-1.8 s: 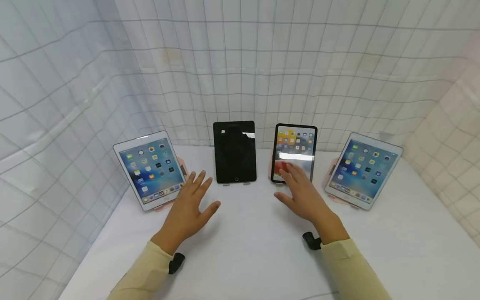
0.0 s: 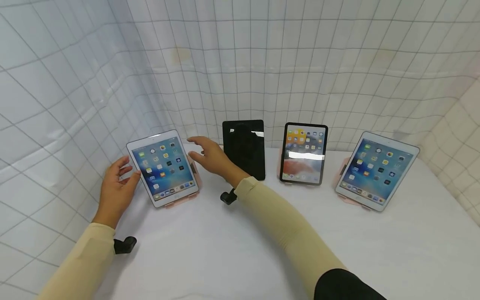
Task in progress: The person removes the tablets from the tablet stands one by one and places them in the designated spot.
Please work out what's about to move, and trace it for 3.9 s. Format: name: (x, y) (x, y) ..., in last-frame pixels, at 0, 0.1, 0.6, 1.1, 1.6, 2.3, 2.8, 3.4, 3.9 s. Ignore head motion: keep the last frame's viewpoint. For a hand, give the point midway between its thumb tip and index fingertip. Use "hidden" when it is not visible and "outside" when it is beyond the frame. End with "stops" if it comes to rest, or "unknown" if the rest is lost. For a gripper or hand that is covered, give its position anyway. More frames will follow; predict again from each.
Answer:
white tablet: (163, 168) (163, 168) (163, 168) (164, 169) (163, 169) (161, 166) (164, 170) (167, 182) (169, 198)
left hand: (126, 162) (128, 163) (132, 164) (130, 162) (132, 161) (127, 156) (129, 159) (134, 167) (136, 179)
right hand: (181, 146) (179, 147) (174, 148) (172, 148) (171, 147) (171, 143) (174, 147) (179, 157) (180, 171)

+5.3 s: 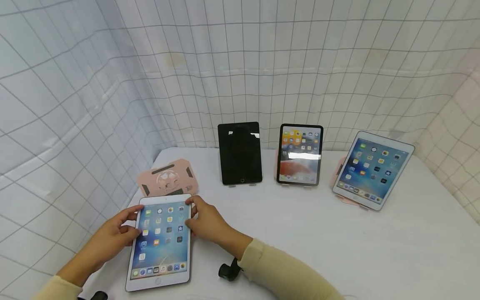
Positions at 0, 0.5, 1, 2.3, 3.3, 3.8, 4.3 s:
white tablet: (161, 240) (164, 250) (164, 254) (162, 257) (170, 258) stops
left hand: (136, 218) (140, 228) (142, 233) (141, 231) (196, 178) (209, 154) (213, 142)
right hand: (178, 212) (179, 222) (179, 226) (177, 230) (244, 177) (261, 153) (252, 137)

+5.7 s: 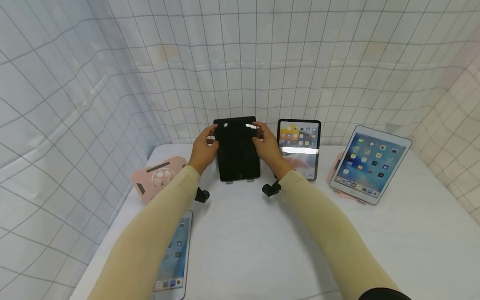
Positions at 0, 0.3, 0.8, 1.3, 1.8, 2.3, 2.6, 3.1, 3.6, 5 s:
black tablet with dark screen: (237, 148) (236, 146) (236, 150) (237, 167) (237, 181) (238, 194) (241, 202) (242, 209) (240, 212) (240, 216)
left hand: (209, 133) (208, 129) (206, 132) (206, 147) (207, 160) (209, 173) (210, 180) (212, 188) (213, 191) (213, 195)
right hand: (246, 130) (245, 127) (246, 130) (247, 145) (246, 158) (247, 170) (248, 177) (248, 185) (248, 189) (248, 195)

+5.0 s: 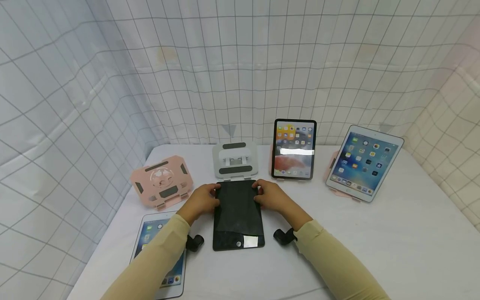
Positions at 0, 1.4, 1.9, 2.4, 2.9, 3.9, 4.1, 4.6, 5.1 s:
black-framed tablet with lit screen: (293, 149) (293, 149) (293, 149) (294, 150) (294, 149) (295, 149) (295, 151) (297, 159) (297, 170)
left hand: (211, 194) (239, 169) (266, 145) (268, 135) (269, 135) (268, 134) (268, 135) (269, 141) (268, 150)
right hand: (245, 194) (286, 166) (310, 144) (308, 136) (306, 135) (308, 134) (307, 135) (309, 140) (309, 151)

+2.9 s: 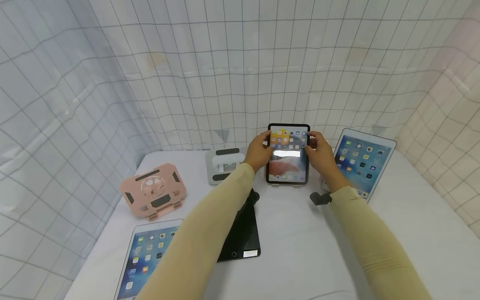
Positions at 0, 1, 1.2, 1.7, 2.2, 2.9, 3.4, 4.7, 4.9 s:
black-framed tablet with lit screen: (288, 153) (289, 153) (289, 155) (291, 163) (292, 174) (292, 192) (293, 205) (295, 222) (295, 222)
left hand: (263, 139) (262, 138) (261, 139) (262, 145) (262, 155) (263, 172) (263, 185) (265, 201) (264, 201)
right hand: (299, 138) (301, 137) (301, 138) (303, 144) (303, 155) (301, 173) (300, 184) (300, 201) (300, 202)

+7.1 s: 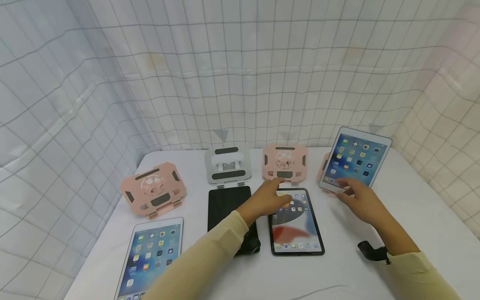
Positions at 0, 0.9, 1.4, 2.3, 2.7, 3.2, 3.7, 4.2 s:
white tablet: (355, 163) (355, 163) (355, 163) (355, 164) (356, 164) (358, 167) (355, 176) (356, 189)
left hand: (280, 187) (310, 162) (327, 151) (332, 148) (329, 147) (326, 148) (324, 155) (324, 165)
right hand: (328, 186) (378, 158) (376, 153) (373, 153) (375, 152) (377, 148) (372, 158) (370, 170)

